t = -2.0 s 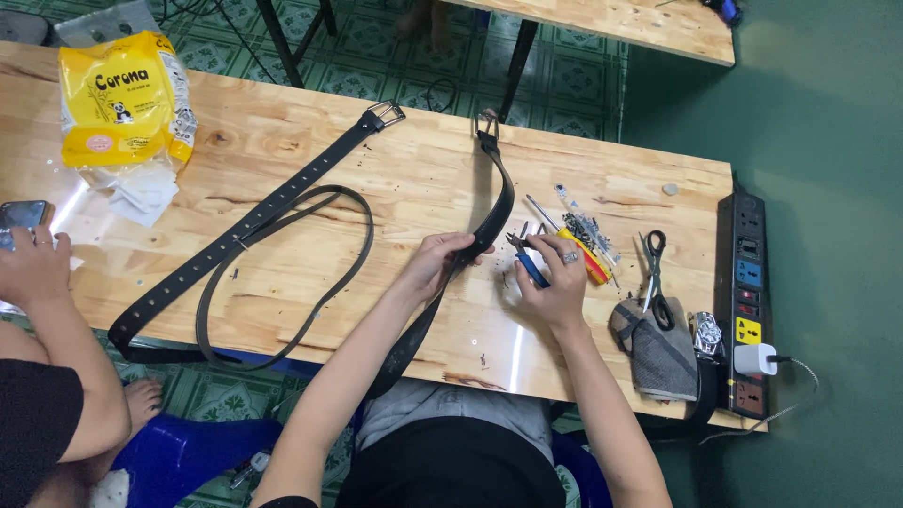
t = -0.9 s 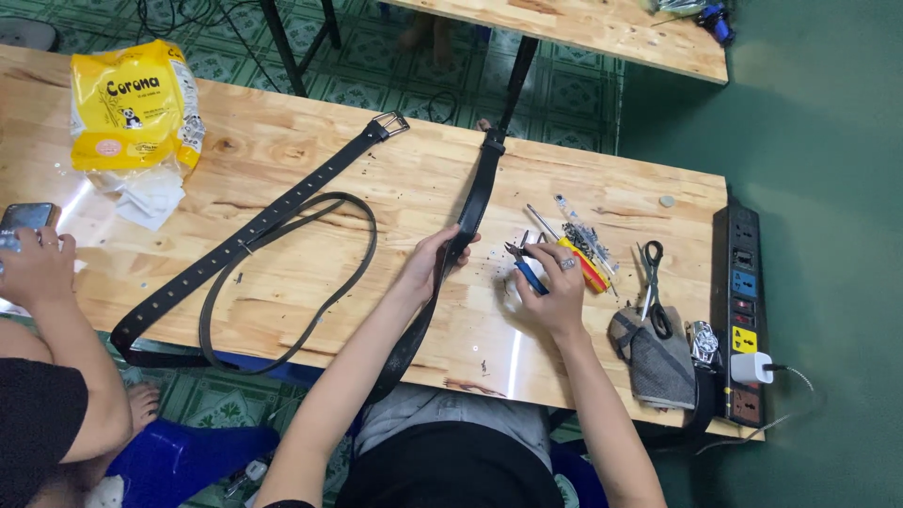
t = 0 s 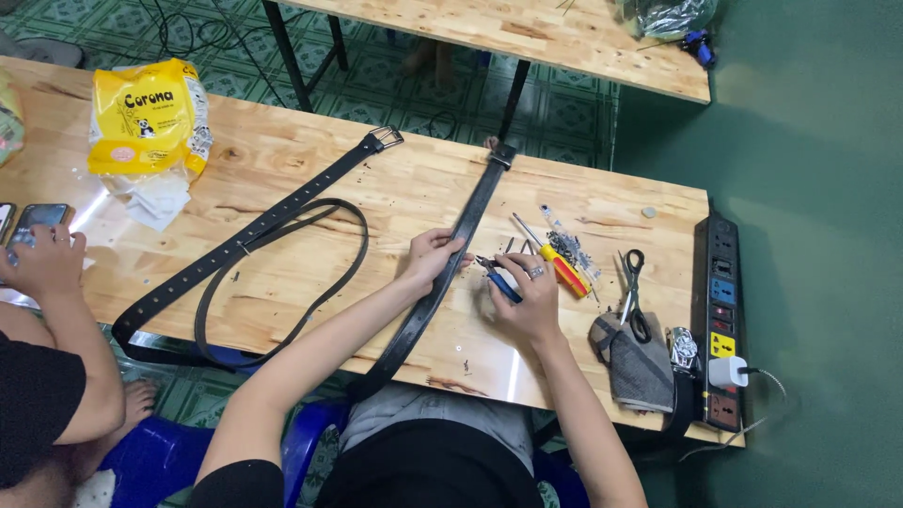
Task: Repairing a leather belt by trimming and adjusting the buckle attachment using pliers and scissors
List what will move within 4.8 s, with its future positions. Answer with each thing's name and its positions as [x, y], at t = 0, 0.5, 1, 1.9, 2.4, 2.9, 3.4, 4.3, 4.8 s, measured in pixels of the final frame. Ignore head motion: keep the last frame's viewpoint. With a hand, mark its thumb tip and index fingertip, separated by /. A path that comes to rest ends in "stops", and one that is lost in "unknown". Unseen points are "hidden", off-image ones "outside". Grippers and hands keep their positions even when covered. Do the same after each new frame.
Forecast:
black leather belt with single-prong buckle: [444, 277] [434, 270] [434, 268] [435, 272] [436, 270] [447, 276] [441, 275] [455, 256] [435, 282]
blue-handled cutting pliers: [499, 279] [503, 279] [503, 276] [551, 260] [560, 259] [538, 260] [543, 259] [387, 299] [493, 269]
left hand: [465, 238]/[458, 234] [467, 198]/[462, 193] [466, 217]/[462, 193] [448, 239]/[453, 218] [448, 238]/[454, 220] [459, 245]/[470, 232] [464, 250]/[462, 248] [449, 241]/[463, 247] [457, 247]/[460, 250]
right hand: [490, 280]/[495, 258] [495, 280]/[499, 258] [495, 277]/[500, 256] [567, 250]/[540, 241] [574, 248]/[552, 236] [547, 250]/[538, 231] [544, 252]/[537, 238] [375, 315]/[364, 282] [480, 271]/[489, 242]

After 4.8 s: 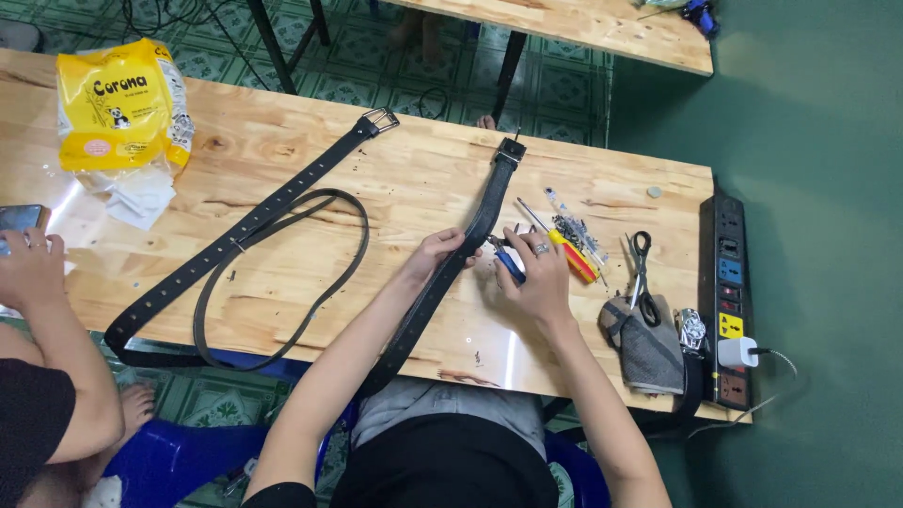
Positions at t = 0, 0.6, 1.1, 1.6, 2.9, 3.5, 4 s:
black-handled scissors: [641, 278] [641, 278] [641, 278] [635, 257] [504, 255] [501, 255] [495, 256]
right hand: [495, 262]/[503, 232] [498, 265]/[512, 245] [493, 268]/[508, 248] [632, 248]/[638, 247] [519, 277]/[517, 268] stops

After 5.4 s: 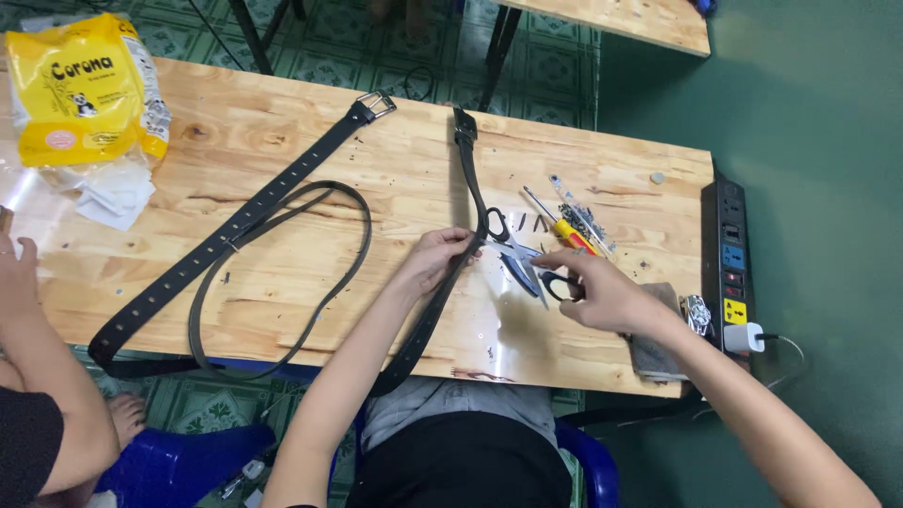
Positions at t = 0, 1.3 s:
right hand: [569, 302]/[536, 256] [554, 257]/[552, 251]

